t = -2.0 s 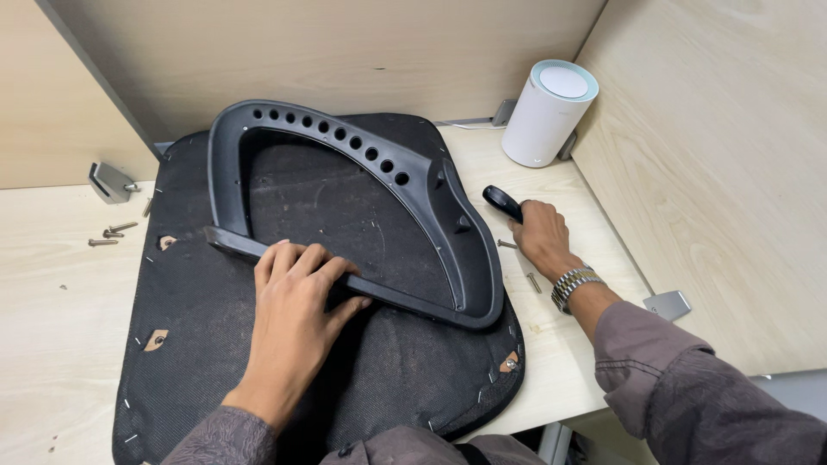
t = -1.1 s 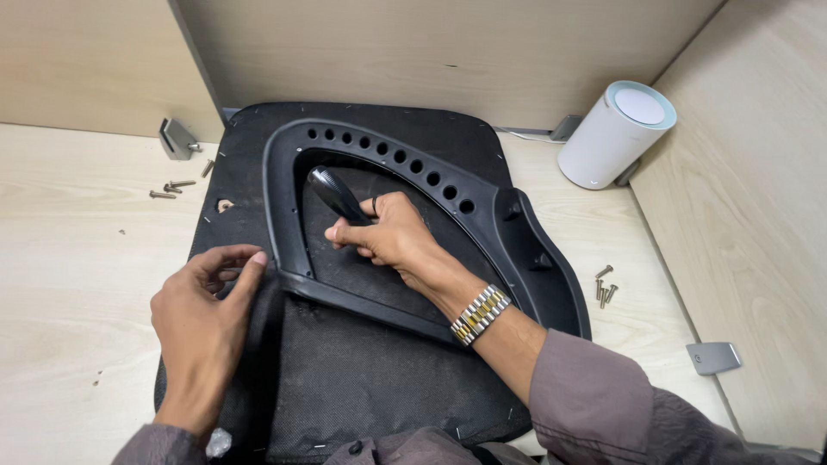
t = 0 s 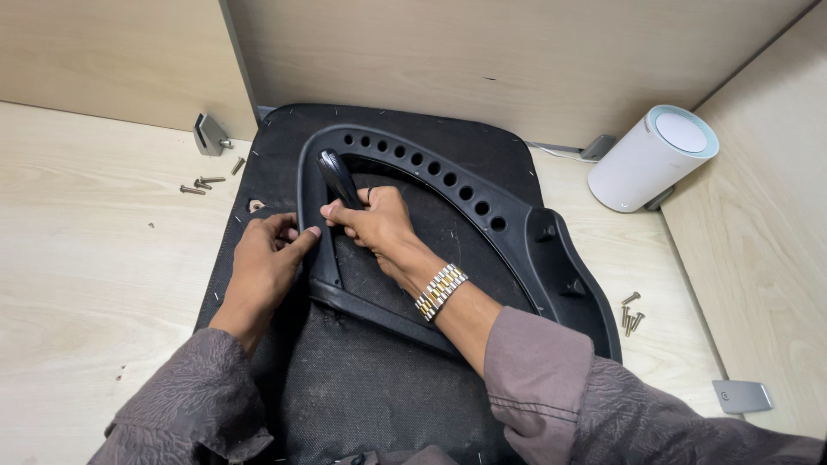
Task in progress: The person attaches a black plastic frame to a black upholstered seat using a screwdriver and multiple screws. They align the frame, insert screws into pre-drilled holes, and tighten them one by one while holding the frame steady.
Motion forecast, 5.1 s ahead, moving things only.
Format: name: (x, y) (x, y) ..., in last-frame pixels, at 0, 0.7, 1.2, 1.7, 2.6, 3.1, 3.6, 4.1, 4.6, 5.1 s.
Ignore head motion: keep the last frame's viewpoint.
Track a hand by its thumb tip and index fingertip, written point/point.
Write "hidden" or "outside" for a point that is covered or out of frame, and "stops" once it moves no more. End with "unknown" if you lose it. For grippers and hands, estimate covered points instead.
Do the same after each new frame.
black-handled screwdriver: (349, 195) (344, 195) (346, 195) (352, 199) (376, 178) (379, 168) (382, 172) (368, 165) (342, 147) (357, 162)
left hand: (317, 233)/(302, 225) (315, 232)/(303, 227) (315, 231)/(302, 224) (322, 228)/(296, 224) (319, 223)/(290, 224) (319, 223)/(288, 222) (315, 223)/(286, 221) (322, 226)/(296, 202) (325, 218)/(317, 204) (327, 221)/(321, 208)
right hand: (325, 210)/(334, 217) (320, 210)/(329, 214) (323, 206)/(333, 213) (328, 214)/(335, 219) (351, 170)/(368, 205) (348, 164)/(352, 174) (351, 173)/(354, 179) (329, 173)/(345, 185) (331, 166)/(345, 153) (335, 180)/(349, 170)

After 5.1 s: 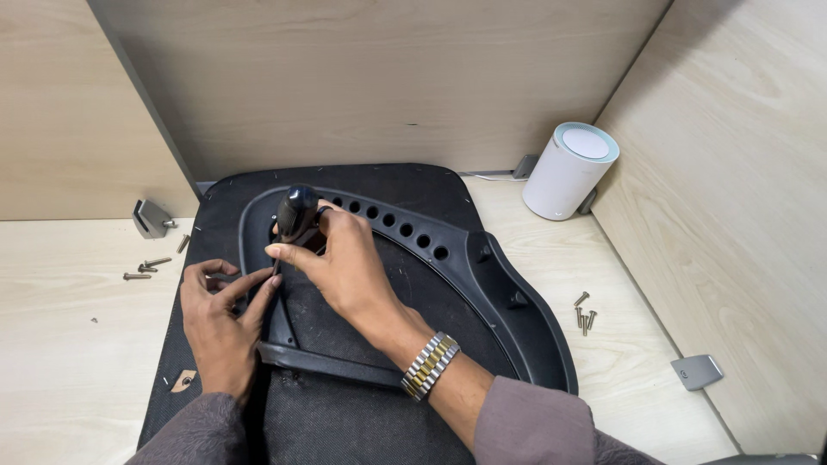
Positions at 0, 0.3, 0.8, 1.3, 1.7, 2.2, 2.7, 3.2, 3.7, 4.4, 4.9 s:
black-handled screwdriver: (291, 227) (294, 226) (293, 231) (278, 238) (257, 232) (264, 226) (262, 227) (278, 228) (285, 216) stops
right hand: (271, 247)/(285, 235) (268, 249)/(288, 245) (259, 254)/(277, 245) (261, 261)/(267, 244) (243, 253)/(260, 248) (259, 251)/(267, 241) (251, 250)/(264, 242) (257, 253)/(266, 248) (266, 239)/(266, 234) (267, 247)/(267, 248) (266, 245)/(265, 230)

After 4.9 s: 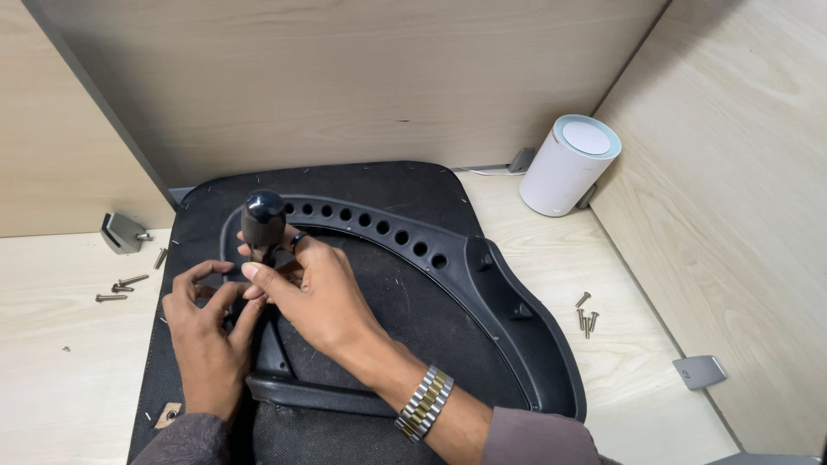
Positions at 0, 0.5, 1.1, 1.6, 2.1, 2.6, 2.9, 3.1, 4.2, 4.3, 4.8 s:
black-handled screwdriver: (262, 235) (247, 244) (271, 242) (271, 236) (264, 242) (259, 245) (266, 244) (258, 243) (284, 229) (279, 229) (267, 228)
right hand: (247, 268)/(245, 250) (235, 278)/(240, 262) (253, 274)/(259, 258) (244, 267)/(257, 254) (248, 281)/(257, 261) (237, 276)/(246, 258) (241, 278)/(244, 262) (238, 277)/(253, 274) (251, 264)/(278, 268) (251, 265)/(265, 255) (247, 271)/(265, 252)

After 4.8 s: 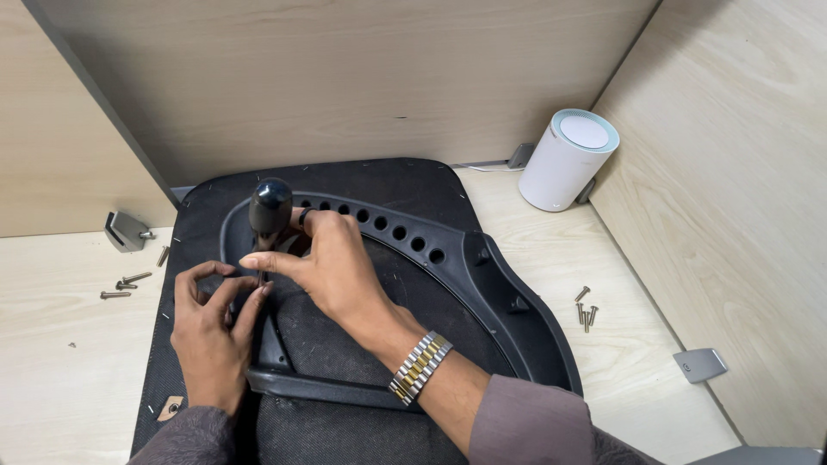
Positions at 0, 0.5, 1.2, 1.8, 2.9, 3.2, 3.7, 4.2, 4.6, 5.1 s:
black-handled screwdriver: (269, 222) (279, 227) (236, 238) (229, 232) (265, 226) (265, 233) (274, 224) (274, 232) (263, 236) (281, 233)
right hand: (248, 264)/(266, 246) (258, 268)/(262, 245) (237, 269)/(232, 259) (226, 268)/(238, 255) (243, 256)/(250, 250) (254, 266)/(247, 252) (248, 257)/(257, 252) (264, 258)/(255, 241) (248, 269)/(254, 259) (262, 264)/(253, 237)

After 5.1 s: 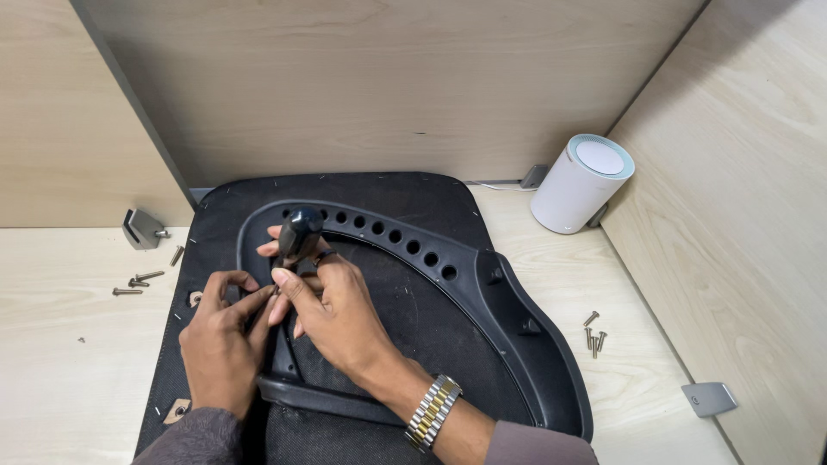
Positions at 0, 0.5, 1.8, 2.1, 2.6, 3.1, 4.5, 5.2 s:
black-handled screwdriver: (295, 244) (257, 262) (287, 232) (294, 233) (301, 227) (302, 243) (285, 237) (282, 239)
right hand: (275, 275)/(267, 247) (256, 287)/(250, 269) (273, 260)/(262, 246) (274, 263)/(271, 253) (269, 256)/(274, 251) (272, 272)/(269, 263) (268, 267)/(267, 259) (272, 268)/(263, 259)

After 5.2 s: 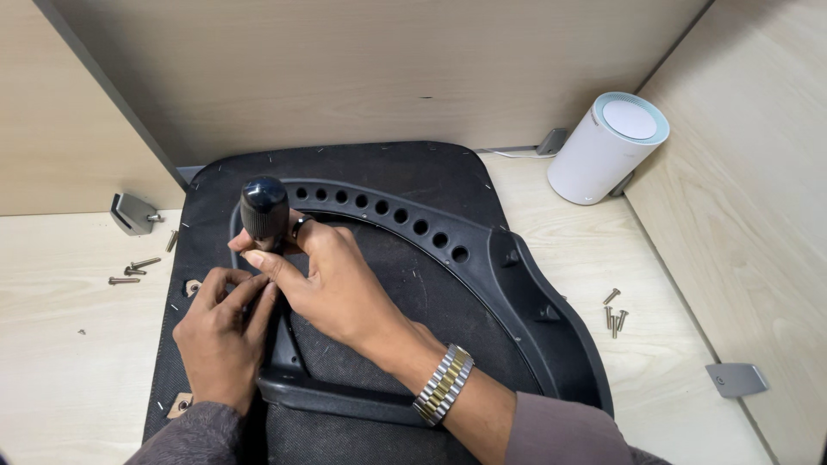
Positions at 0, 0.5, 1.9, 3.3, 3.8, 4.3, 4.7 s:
black-handled screwdriver: (265, 222) (269, 224) (251, 214) (249, 225) (257, 219) (249, 217) (233, 227)
right hand: (254, 256)/(245, 244) (253, 263)/(246, 254) (233, 252)/(247, 254) (248, 257)/(240, 247) (249, 252)/(246, 243) (236, 243)/(249, 238) (230, 257)/(230, 244)

